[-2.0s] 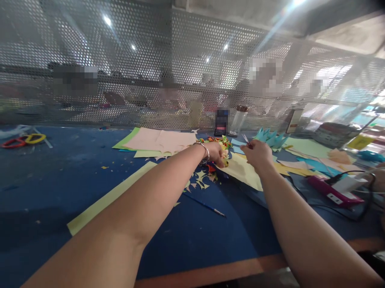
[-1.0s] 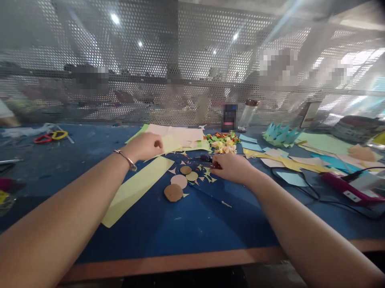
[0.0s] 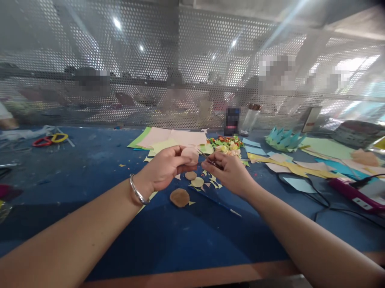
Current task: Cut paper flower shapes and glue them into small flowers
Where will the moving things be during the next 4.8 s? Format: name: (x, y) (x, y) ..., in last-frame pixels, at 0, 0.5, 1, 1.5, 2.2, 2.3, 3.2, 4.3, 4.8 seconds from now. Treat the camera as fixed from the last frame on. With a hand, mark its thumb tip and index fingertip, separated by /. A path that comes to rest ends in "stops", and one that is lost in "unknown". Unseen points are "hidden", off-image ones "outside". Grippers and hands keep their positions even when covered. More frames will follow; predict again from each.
pink paper circle: (190, 155) (194, 159) (186, 155) (193, 159) (190, 164) (193, 165) (190, 158) (195, 159) (194, 160)
small dark snips: (209, 162) (209, 155) (210, 179) (208, 181) (215, 182) (213, 180) (209, 162) (208, 157) (206, 157)
left hand: (198, 159)/(196, 154) (204, 160)/(198, 160) (194, 156)/(190, 152) (200, 164)/(195, 151) (199, 158)/(195, 159) (204, 161)/(198, 161) (201, 152)/(194, 158) (205, 154)/(196, 162) (205, 154)/(195, 162)
right hand: (201, 164)/(207, 169) (206, 158)/(212, 169) (208, 179)/(218, 183) (207, 183)/(218, 185) (211, 172)/(218, 175) (210, 170)/(219, 173) (210, 153)/(212, 172) (207, 159)/(211, 173) (207, 159)/(212, 174)

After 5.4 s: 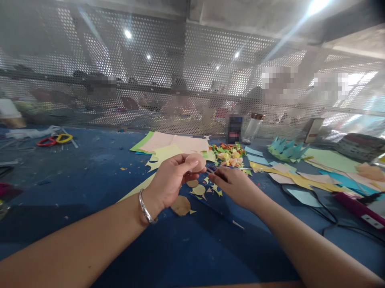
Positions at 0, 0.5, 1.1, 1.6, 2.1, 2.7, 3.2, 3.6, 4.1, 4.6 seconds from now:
pink paper circle: (196, 163) (199, 166) (203, 172) (207, 171) (205, 168) (206, 167) (209, 166) stops
small dark snips: (214, 173) (216, 186) (224, 193) stops
left hand: (201, 159)/(201, 163) (200, 161)/(202, 167) (208, 167)/(212, 176) (213, 172)/(217, 175) (213, 173)/(215, 169) (212, 171)/(203, 165) (212, 171)/(205, 174) (216, 173)/(202, 175) (215, 170)/(199, 175) (214, 169)/(200, 176)
right hand: (210, 175)/(220, 184) (212, 188)/(222, 191) (213, 177)/(208, 178) (213, 175)/(213, 179) (212, 171)/(212, 176) (211, 171)/(216, 173) (213, 171)/(216, 171) (212, 171)/(218, 172) (212, 172)/(220, 173) (213, 171)/(219, 168)

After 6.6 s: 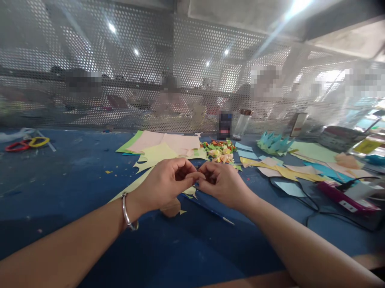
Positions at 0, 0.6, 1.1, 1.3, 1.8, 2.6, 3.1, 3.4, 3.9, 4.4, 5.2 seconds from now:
pink paper circle: (198, 175) (190, 169) (190, 171) (192, 170) (197, 169) (197, 170) (194, 172) (195, 171) (197, 172) (198, 171) (187, 162)
left hand: (203, 179)/(197, 178) (196, 170)/(189, 169) (201, 184)/(200, 174) (198, 173)/(197, 171) (202, 169)/(201, 173) (203, 176)/(201, 176) (203, 181)/(199, 178) (205, 179)/(201, 179) (205, 179)/(201, 182) (200, 172)/(196, 181) (194, 164)/(192, 168)
right hand: (200, 182)/(202, 183) (201, 175)/(197, 173) (200, 181)/(192, 179) (203, 178)/(195, 178) (200, 172)/(200, 171) (200, 173)/(199, 169) (198, 172)/(201, 172) (198, 172)/(202, 171) (198, 172)/(202, 173) (199, 171)/(203, 174) (204, 181)/(206, 183)

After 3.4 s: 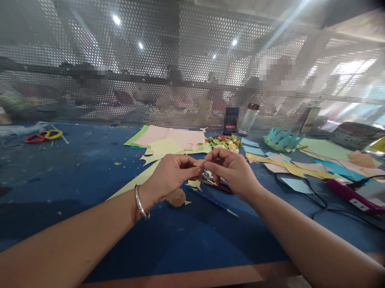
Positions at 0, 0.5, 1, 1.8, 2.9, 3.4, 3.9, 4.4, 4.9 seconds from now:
pink paper circle: (200, 163) (201, 164) (202, 163) (192, 155) (191, 155) (194, 155) (195, 155) (196, 157) (196, 158)
small dark snips: (216, 185) (216, 185) (216, 185) (216, 182) (205, 169) (209, 158) stops
left hand: (209, 170)/(206, 171) (209, 171)/(205, 173) (205, 164)/(200, 173) (199, 156)/(197, 160) (198, 153)/(196, 156) (202, 154)/(201, 157) (201, 155)/(198, 156) (203, 157)/(201, 160) (204, 158)/(201, 163)
right hand: (203, 163)/(206, 163) (203, 164)/(206, 165) (203, 163)/(207, 166) (208, 174)/(210, 176) (210, 164)/(214, 168) (203, 161)/(204, 171) (207, 155)/(209, 171) (206, 159)/(213, 172) (206, 160)/(214, 173)

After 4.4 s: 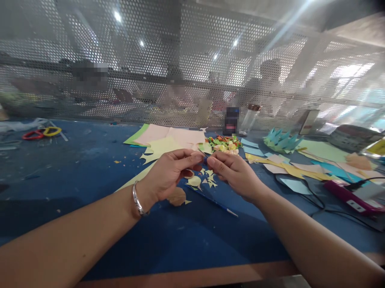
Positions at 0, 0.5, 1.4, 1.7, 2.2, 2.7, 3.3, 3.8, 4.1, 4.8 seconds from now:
pink paper circle: (198, 156) (198, 158) (183, 181) (183, 182) stops
yellow paper circle: (194, 182) (194, 182) (194, 182) (194, 182) (199, 183) (195, 166) (199, 168) (202, 169) (203, 169) (203, 166)
small dark snips: (209, 158) (209, 159) (213, 175) (214, 176) (214, 176) (214, 178) (210, 181) stops
left hand: (205, 156)/(203, 159) (205, 157)/(202, 163) (189, 179)/(186, 181) (194, 174)/(198, 178) (198, 181)/(196, 180) (197, 165)/(193, 160) (202, 166)/(205, 169) (210, 172)/(210, 173) (207, 172)/(208, 174) (205, 168)/(199, 176)
right hand: (208, 159)/(214, 172) (207, 159)/(215, 173) (208, 178)/(221, 183) (210, 178)/(221, 183) (211, 179)/(221, 181) (211, 178)/(222, 179) (206, 172)/(205, 173) (207, 170)/(209, 172) stops

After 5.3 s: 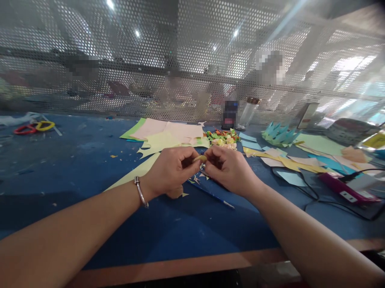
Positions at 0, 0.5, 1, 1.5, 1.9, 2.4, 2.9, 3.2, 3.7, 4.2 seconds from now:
yellow paper circle: (200, 158) (198, 161) (198, 163) (197, 166) (194, 165) (194, 155) (194, 156) (197, 153) stops
left hand: (202, 163)/(197, 169) (195, 167)/(194, 169) (192, 168)/(191, 172) (194, 171)/(192, 175) (197, 167)/(193, 167) (198, 153)/(191, 150) (198, 154)/(194, 147) (200, 152)/(197, 145) (203, 156)/(198, 142) (203, 158)/(200, 144)
right hand: (207, 165)/(208, 166) (205, 167)/(206, 167) (206, 168)/(206, 168) (206, 170)/(205, 171) (206, 169)/(206, 169) (200, 167)/(194, 163) (200, 162)/(198, 165) (202, 159)/(202, 159) (201, 157)/(202, 158) (202, 158)/(201, 155)

